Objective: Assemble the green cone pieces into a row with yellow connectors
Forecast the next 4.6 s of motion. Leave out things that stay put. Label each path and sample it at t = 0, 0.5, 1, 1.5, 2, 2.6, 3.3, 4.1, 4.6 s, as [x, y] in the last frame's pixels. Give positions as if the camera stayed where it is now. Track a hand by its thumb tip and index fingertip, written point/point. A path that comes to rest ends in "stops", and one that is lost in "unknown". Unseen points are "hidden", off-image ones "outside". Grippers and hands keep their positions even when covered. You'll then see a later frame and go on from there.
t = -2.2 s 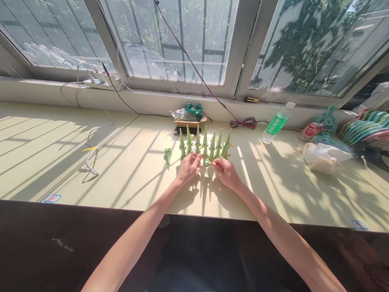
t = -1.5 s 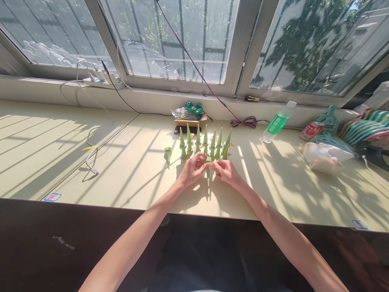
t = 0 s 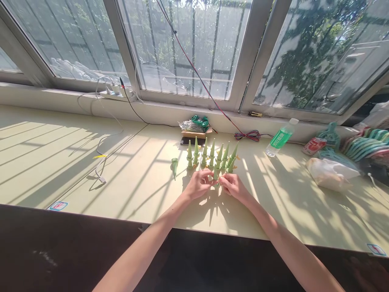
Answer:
green cone piece: [216, 175] [218, 174] [217, 181] [217, 184] [215, 174] [216, 181] [218, 178] [221, 179] [212, 176]
left hand: [220, 182]/[216, 181] [216, 171]/[213, 179] [218, 174]/[213, 187] [220, 176]/[211, 183] [213, 165]/[214, 185] [219, 176]/[209, 184] [220, 181]/[220, 180] [220, 181]/[222, 180] [217, 175]/[213, 177]
right hand: [218, 177]/[226, 186] [223, 173]/[223, 179] [220, 177]/[222, 183] [220, 174]/[227, 183] [221, 176]/[221, 180] [220, 178]/[223, 185] [220, 178]/[227, 182] [219, 175]/[228, 184] [235, 166]/[238, 176]

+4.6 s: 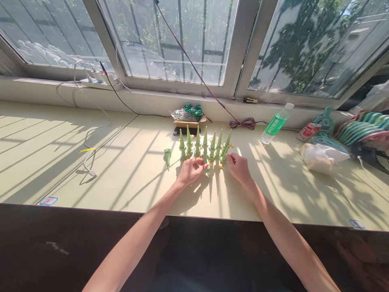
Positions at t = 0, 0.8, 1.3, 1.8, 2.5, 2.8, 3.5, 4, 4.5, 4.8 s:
green cone piece: [205, 165] [206, 174] [205, 172] [205, 172] [205, 171] [204, 169] [203, 166] [205, 168] stops
left hand: [209, 164]/[206, 167] [208, 167]/[204, 167] [199, 158]/[197, 161] [204, 162]/[204, 166] [212, 172]/[210, 169] [210, 171]/[210, 169] [207, 168]/[208, 162] [210, 173]/[210, 162] stops
right hand: [228, 155]/[231, 165] [220, 164]/[221, 168] [219, 164]/[219, 169] [217, 161]/[216, 166] [217, 162]/[217, 165] [215, 165]/[216, 167] [215, 164]/[215, 166] [212, 167]/[212, 167] [213, 166]/[217, 173] [214, 164]/[218, 173]

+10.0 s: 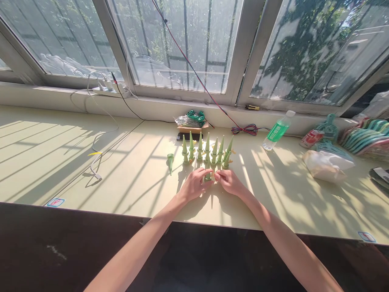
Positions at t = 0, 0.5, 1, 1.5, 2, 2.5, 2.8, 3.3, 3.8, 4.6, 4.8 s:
green cone piece: [208, 176] [208, 177] [208, 176] [206, 173] [207, 164] stops
green cone piece: [170, 161] [170, 161] [170, 161] [170, 161] [170, 161] [169, 156] [168, 158] [203, 176] [205, 178] stops
left hand: [211, 181]/[214, 173] [212, 181]/[214, 173] [210, 179]/[213, 174] [206, 177]/[211, 169] [207, 168]/[212, 162] [173, 156]/[171, 151] [170, 161]/[170, 159] [203, 173]/[203, 173] [195, 163]/[195, 164] [191, 163]/[192, 166] [201, 166]/[203, 167]
right hand: [215, 174]/[219, 182] [214, 174]/[218, 182] [213, 175]/[218, 182] [213, 173]/[218, 180] [220, 165]/[224, 174] [220, 166]/[227, 175] [219, 167]/[226, 175] [218, 168]/[225, 177] [217, 169]/[224, 177] [217, 170]/[225, 177] [217, 168]/[219, 176]

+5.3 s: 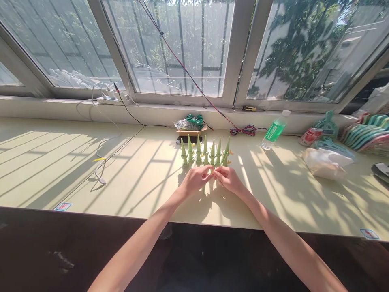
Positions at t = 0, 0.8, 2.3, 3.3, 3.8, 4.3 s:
green cone piece: [204, 177] [205, 172] [208, 182] [208, 183] [206, 184] [207, 187]
left hand: [212, 174]/[213, 171] [207, 172]/[206, 168] [211, 172]/[205, 173] [211, 173]/[207, 172] [210, 171]/[206, 170] [211, 174]/[210, 173]
right hand: [213, 172]/[213, 176] [216, 175]/[214, 174] [215, 170]/[216, 174] [214, 170]/[217, 176] [211, 177]/[212, 176] [212, 172]/[218, 184]

